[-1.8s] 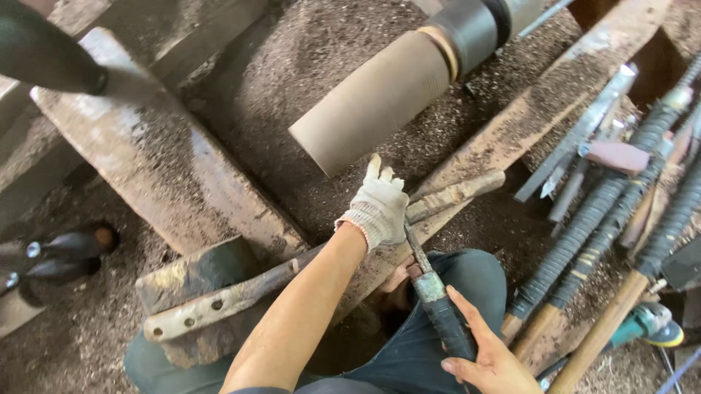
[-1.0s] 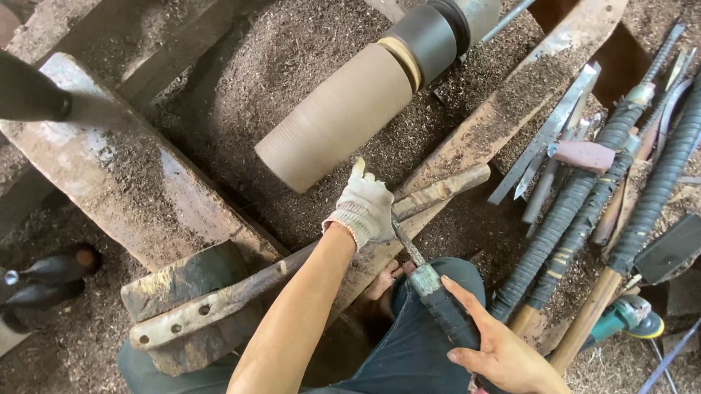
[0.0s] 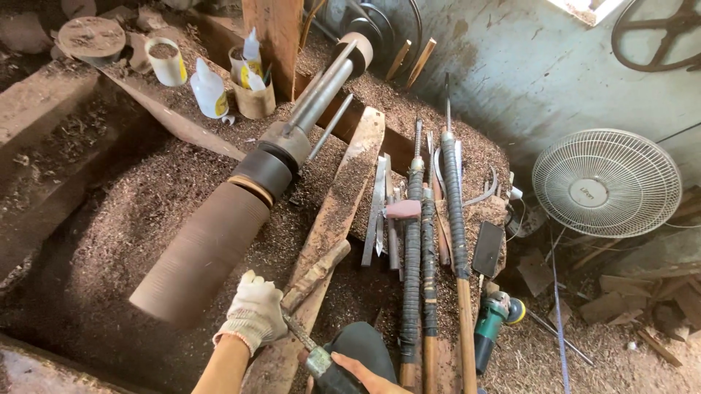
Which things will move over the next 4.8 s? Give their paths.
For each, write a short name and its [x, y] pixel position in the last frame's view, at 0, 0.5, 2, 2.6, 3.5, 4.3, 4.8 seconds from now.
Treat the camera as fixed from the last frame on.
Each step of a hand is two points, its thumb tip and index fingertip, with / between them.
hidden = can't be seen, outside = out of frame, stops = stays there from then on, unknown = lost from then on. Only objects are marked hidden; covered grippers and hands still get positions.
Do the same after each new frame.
turning chisel with black wrapped handle: [319, 361] [315, 361] [327, 352] [331, 353] [326, 358] [324, 348] [314, 361]
left hand: [266, 317]/[267, 321] [266, 337]/[255, 323] [265, 341]/[248, 339] [263, 339]/[249, 334] [276, 325]/[261, 304] [270, 324]/[256, 321] [267, 323]/[255, 317]
right hand: outside/[332, 355] outside/[328, 349] outside/[358, 344] outside/[353, 342] outside/[353, 354] outside/[340, 337] outside/[332, 353]

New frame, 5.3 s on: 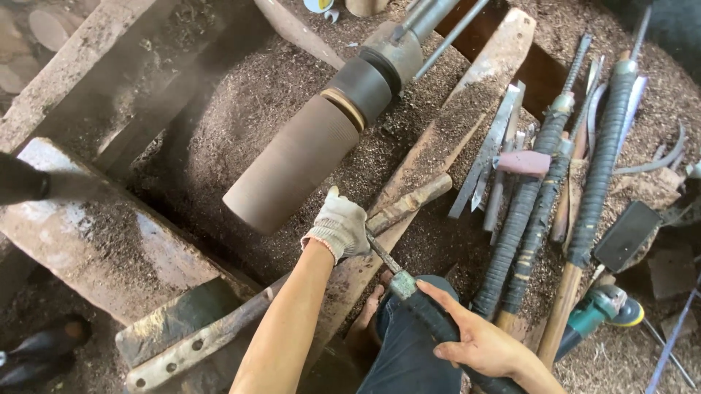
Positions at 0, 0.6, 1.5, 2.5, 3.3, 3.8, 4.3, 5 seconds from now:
turning chisel with black wrapped handle: [403, 286] [393, 294] [405, 290] [409, 301] [420, 288] [430, 279] [424, 285] [412, 297]
left hand: [358, 243]/[350, 235] [355, 252]/[344, 239] [353, 259]/[342, 251] [370, 256]/[354, 240] [360, 259]/[344, 255] [358, 263]/[349, 260] [372, 263]/[357, 243] [382, 262]/[368, 231]
right hand: [441, 352]/[421, 280] [422, 361]/[410, 290] [451, 353]/[423, 285] [434, 374]/[428, 300] [477, 351]/[444, 286] [494, 331]/[449, 273] [473, 350]/[443, 284] [440, 372]/[432, 298]

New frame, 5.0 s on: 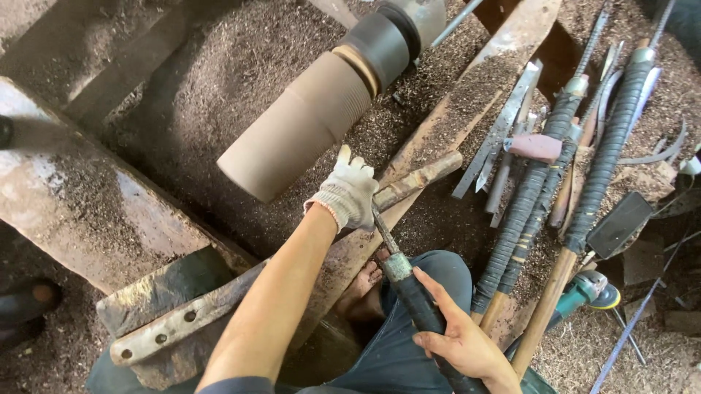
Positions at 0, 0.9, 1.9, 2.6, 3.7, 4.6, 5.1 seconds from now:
turning chisel with black wrapped handle: [396, 267] [433, 278] [426, 243] [422, 244] [427, 244] [450, 224] [441, 231]
wooden tool rest bar with three holes: [264, 269] [264, 269] [297, 240] [291, 244] stops
left hand: [369, 231]/[358, 199] [363, 197]/[343, 174] [370, 193]/[367, 181] [379, 177]/[371, 164] [380, 186]/[372, 174] [385, 193]/[368, 179] [388, 193]/[370, 177]
right hand: [417, 340]/[415, 269] [466, 349]/[458, 290] [465, 313]/[447, 242] [453, 318]/[441, 249] [462, 320]/[445, 251] [515, 284]/[478, 228] [495, 300]/[464, 241]

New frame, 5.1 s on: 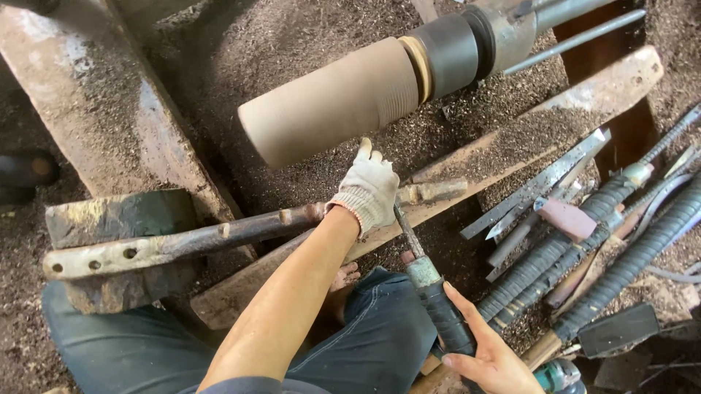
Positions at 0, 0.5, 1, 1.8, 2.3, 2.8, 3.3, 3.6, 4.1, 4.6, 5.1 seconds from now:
turning chisel with black wrapped handle: [424, 271] [400, 282] [408, 283] [434, 274] [421, 276] [439, 270] [434, 271] [426, 274] [421, 277] [436, 269] [434, 272]
left hand: [388, 211]/[378, 188] [379, 216]/[373, 194] [389, 211]/[388, 192] [389, 206]/[379, 197] [395, 207]/[385, 186] [395, 204]/[385, 185] [396, 208]/[387, 187] [396, 202]/[392, 179] [396, 210]/[390, 188] [380, 213]/[368, 201] [386, 212]/[378, 197]
right hand: [444, 365]/[444, 291] [397, 373]/[417, 302] [400, 374]/[422, 300] [456, 369]/[457, 290] [423, 367]/[441, 293] [469, 362]/[462, 284] [457, 365]/[457, 288] [435, 367]/[447, 292] [425, 369]/[440, 294] [478, 361]/[466, 286] [464, 359]/[461, 288]

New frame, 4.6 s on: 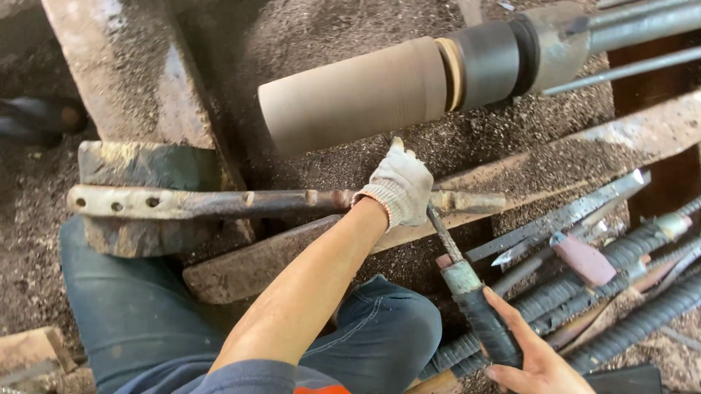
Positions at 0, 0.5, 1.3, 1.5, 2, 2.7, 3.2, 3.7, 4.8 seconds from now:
turning chisel with black wrapped handle: [460, 277] [456, 280] [427, 277] [431, 270] [441, 270] [431, 269] [427, 269] [445, 271] [430, 272]
left hand: [411, 212]/[400, 198] [417, 212]/[409, 195] [414, 210]/[415, 189] [418, 203]/[414, 189] [419, 204]/[411, 188] [417, 203]/[418, 184] [416, 201]/[420, 180] [416, 204]/[413, 185] [422, 206]/[422, 183]
right hand: [491, 376]/[486, 299] [476, 372]/[480, 300] [413, 366]/[440, 297] [414, 357]/[438, 288] [441, 360]/[451, 289] [419, 359]/[439, 290] [416, 357]/[438, 292] [459, 365]/[463, 294] [415, 360]/[441, 294]

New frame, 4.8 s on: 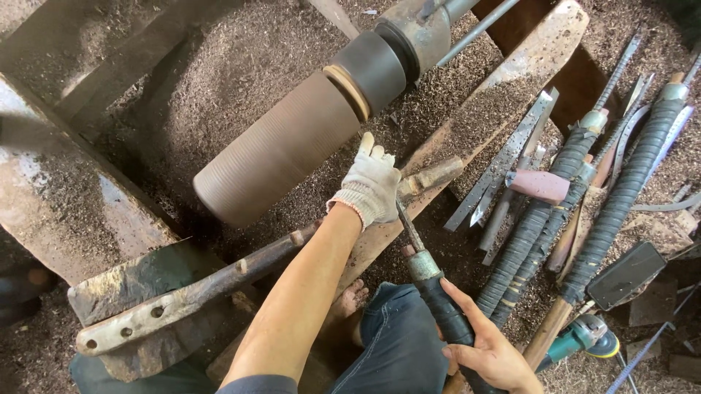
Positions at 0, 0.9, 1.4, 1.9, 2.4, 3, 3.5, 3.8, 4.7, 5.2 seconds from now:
turning chisel with black wrapped handle: [423, 266] [436, 256] [430, 264] [420, 270] [428, 266] [421, 269] [439, 256] [449, 244] [431, 266] [418, 273]
left hand: [387, 210]/[379, 188] [373, 212]/[356, 200] [378, 209]/[365, 192] [378, 211]/[366, 187] [379, 207]/[364, 192] [381, 209]/[367, 191] [372, 202]/[359, 200] [366, 202]/[360, 205] [380, 213]/[362, 206] [376, 211]/[372, 196]
right hand: [447, 353]/[443, 279] [496, 336]/[466, 266] [470, 351]/[453, 282] [446, 359]/[444, 292] [469, 358]/[457, 285] [447, 361]/[442, 290] [492, 341]/[466, 274] [520, 317]/[483, 257] [477, 352]/[460, 289] [445, 364]/[445, 297]

